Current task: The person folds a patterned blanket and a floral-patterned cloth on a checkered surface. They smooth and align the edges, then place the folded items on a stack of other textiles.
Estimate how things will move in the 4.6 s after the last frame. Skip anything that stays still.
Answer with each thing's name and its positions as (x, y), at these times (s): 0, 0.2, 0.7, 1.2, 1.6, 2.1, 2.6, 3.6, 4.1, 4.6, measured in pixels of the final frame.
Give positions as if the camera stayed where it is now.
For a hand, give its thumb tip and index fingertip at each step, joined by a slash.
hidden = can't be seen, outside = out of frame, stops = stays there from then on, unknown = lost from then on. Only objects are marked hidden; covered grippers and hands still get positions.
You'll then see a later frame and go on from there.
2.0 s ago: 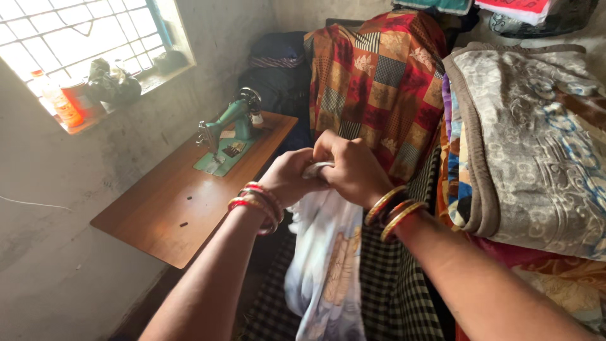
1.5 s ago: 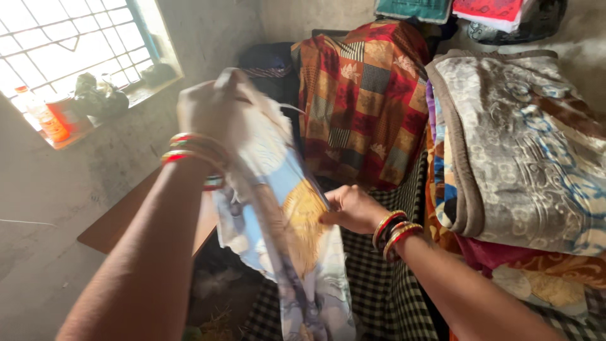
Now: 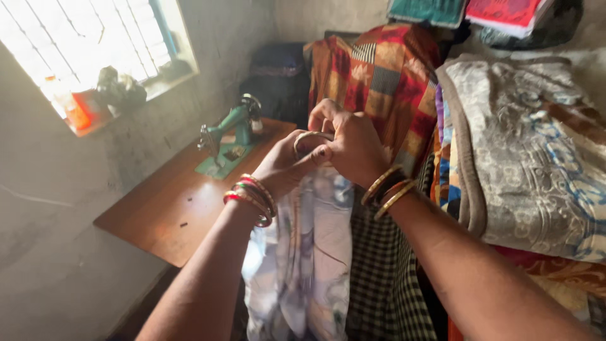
blue floral-patterned cloth: (301, 251) (302, 239) (308, 252) (326, 270) (320, 269) (310, 261) (315, 269) (294, 250) (288, 260) (281, 256)
left hand: (323, 150)/(324, 143) (306, 135)/(310, 136) (246, 125)/(244, 136) (266, 168)/(272, 165) (265, 166)/(270, 167) (234, 175)/(240, 173) (297, 185)/(297, 179) (232, 170)/(235, 159) (240, 158)/(248, 166) (230, 165)/(240, 159)
right hand: (311, 140)/(319, 129) (315, 142)/(322, 138) (351, 172)/(345, 168) (322, 210)/(330, 203) (336, 183)/(340, 182) (331, 211)/(340, 208) (323, 180)/(325, 173) (376, 191)/(375, 190) (285, 205)/(299, 179) (289, 221)/(297, 213)

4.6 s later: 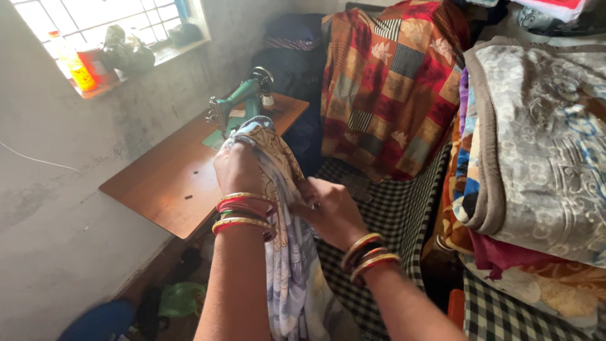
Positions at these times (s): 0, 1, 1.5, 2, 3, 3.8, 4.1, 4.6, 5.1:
blue floral-patterned cloth: (289, 237) (285, 231) (323, 257) (357, 223) (327, 270) (310, 261) (301, 259) (308, 269) (306, 263)
left hand: (241, 139)/(252, 133) (213, 163)/(217, 149) (333, 192)/(331, 154) (276, 194)/(273, 186) (309, 193)/(315, 192) (291, 192)/(294, 177) (272, 187)/(276, 170) (281, 183)/(285, 186) (283, 171)/(292, 165)
right hand: (299, 201)/(308, 194) (354, 187)/(352, 182) (316, 195)/(320, 174) (410, 129)/(426, 114) (323, 186)/(327, 186) (320, 196)/(322, 165) (313, 207)/(307, 178) (313, 176)/(307, 178) (321, 148)/(317, 159)

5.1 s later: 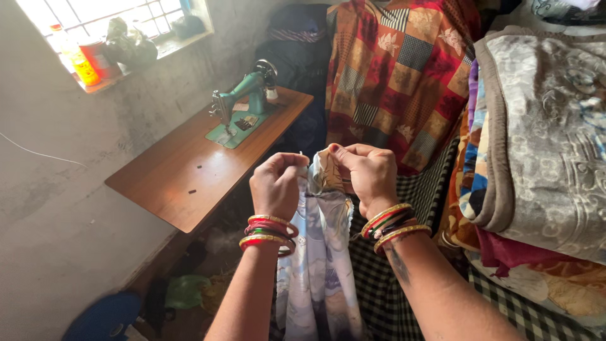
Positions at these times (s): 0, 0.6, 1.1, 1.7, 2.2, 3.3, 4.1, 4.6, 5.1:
blue floral-patterned cloth: (317, 256) (317, 251) (314, 253) (316, 248) (313, 229) (247, 300) (252, 283) (266, 286) (279, 288)
left hand: (296, 164)/(305, 158) (297, 148)/(303, 155) (309, 175)/(307, 141) (308, 150)/(312, 142) (286, 141)/(292, 139) (202, 259)/(209, 256) (185, 263)/(193, 255) (207, 240)/(216, 239) (226, 246)/(226, 239)
right hand: (334, 141)/(330, 153) (317, 181)/(311, 169) (327, 149)/(330, 155) (318, 157)/(311, 142) (303, 143)/(302, 145) (267, 313)/(257, 303) (293, 264)/(294, 255) (305, 288)/(309, 287) (319, 261)/(330, 255)

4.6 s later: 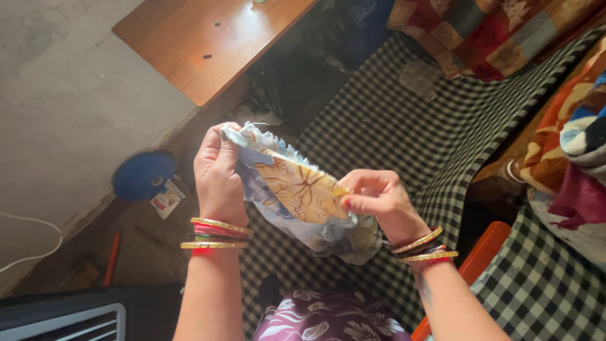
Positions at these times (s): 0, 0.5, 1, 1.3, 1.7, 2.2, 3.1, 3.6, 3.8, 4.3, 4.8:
blue floral-patterned cloth: (298, 194) (313, 197) (311, 208) (317, 215) (328, 218) (332, 212) (323, 214) (309, 213) (308, 221) (276, 198) (272, 206)
left hand: (230, 129)/(242, 129) (254, 140)/(254, 132) (301, 171)/(298, 149) (324, 189)/(319, 175) (332, 193)/(331, 183) (322, 160)/(331, 160) (307, 168)/(311, 162) (290, 167)/(292, 162) (306, 183)/(293, 159) (248, 149)/(252, 145) (235, 154)/(242, 156)
right hand: (344, 203)/(349, 203) (363, 174)/(379, 170) (319, 168)/(312, 149) (330, 165)/(321, 161) (334, 174)/(335, 170) (345, 171)/(343, 169) (333, 162)/(331, 164) (313, 163)/(320, 166) (307, 162)/(317, 166) (291, 184)/(281, 169) (294, 211)/(267, 180)

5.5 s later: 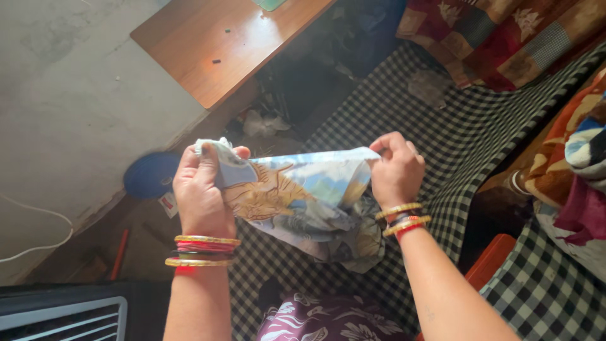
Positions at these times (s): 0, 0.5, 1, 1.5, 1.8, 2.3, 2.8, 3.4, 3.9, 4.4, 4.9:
blue floral-patterned cloth: (303, 197) (283, 198) (269, 196) (274, 198) (283, 197) (306, 209) (292, 242) (286, 206) (315, 199) (324, 208) (335, 228)
left hand: (202, 140)/(218, 143) (202, 130)/(221, 132) (189, 127)/(213, 128) (166, 144)/(174, 145) (176, 128)/(194, 129) (293, 146)/(300, 146) (268, 209)/(277, 198) (239, 139)/(246, 134) (215, 140)/(220, 139) (227, 123)/(237, 124) (345, 171)/(339, 160)
right hand: (366, 154)/(376, 151) (316, 196)/(314, 170) (294, 200)/(292, 177) (335, 203)/(335, 191) (316, 198)/(319, 187) (302, 148)/(303, 143) (319, 224)/(314, 209) (332, 255)/(317, 229) (420, 184)/(409, 168) (389, 172)/(396, 174) (354, 168)/(351, 179)

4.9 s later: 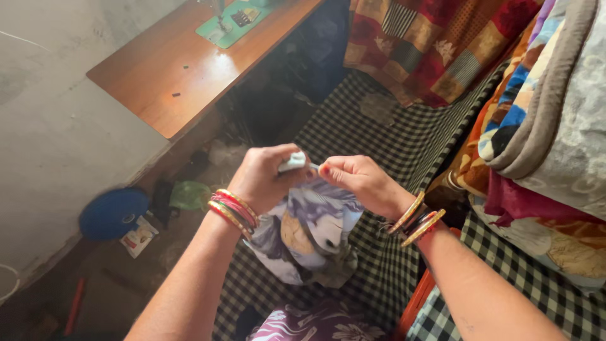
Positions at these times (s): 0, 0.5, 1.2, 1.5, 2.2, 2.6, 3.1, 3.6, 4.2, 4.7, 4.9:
blue floral-patterned cloth: (308, 227) (291, 200) (329, 217) (316, 181) (372, 47) (405, 25) (462, 62) (549, 76) outside outside outside
left hand: (312, 174)/(306, 164) (221, 128)/(215, 129) (338, 165)/(335, 151) (266, 86)/(261, 78) outside outside outside outside outside outside outside
right hand: (320, 171)/(319, 182) (368, 181)/(366, 183) (339, 155)/(338, 160) (384, 184)/(380, 168) outside outside outside outside outside outside outside

